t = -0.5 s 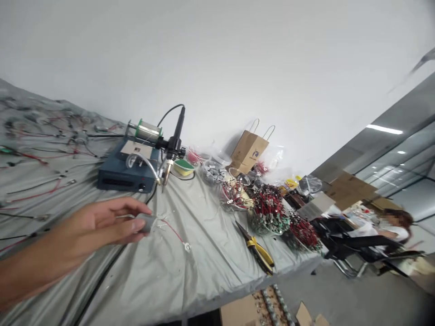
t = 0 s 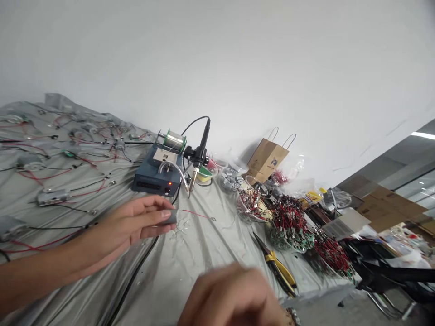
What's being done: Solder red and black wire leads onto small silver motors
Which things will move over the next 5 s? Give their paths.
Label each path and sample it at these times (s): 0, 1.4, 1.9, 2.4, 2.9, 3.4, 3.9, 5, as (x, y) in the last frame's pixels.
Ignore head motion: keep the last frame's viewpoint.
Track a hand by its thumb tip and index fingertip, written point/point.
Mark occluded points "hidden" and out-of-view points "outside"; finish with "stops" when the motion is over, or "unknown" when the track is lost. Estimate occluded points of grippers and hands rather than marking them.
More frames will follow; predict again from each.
small silver motor with red lead: (170, 216) (170, 222) (169, 225) (169, 226) (170, 219) (171, 211) (173, 208) (167, 207)
thin wire lead: hidden (256, 191) (270, 185) (274, 180) (236, 184) (207, 204) (204, 186) (197, 205)
left hand: (174, 211)/(172, 207) (174, 226)/(173, 214) (175, 228)/(175, 215) (174, 228)/(177, 217) (174, 216)/(175, 211) (177, 211)/(175, 204) (179, 206)/(177, 200) (171, 204)/(167, 200)
right hand: outside/(173, 314) (252, 190)/(254, 189) (264, 181)/(265, 179) (280, 169)/(280, 169) (236, 184)/(241, 183) (216, 207)/(208, 206) (210, 184)/(207, 186) (206, 193)/(217, 183)

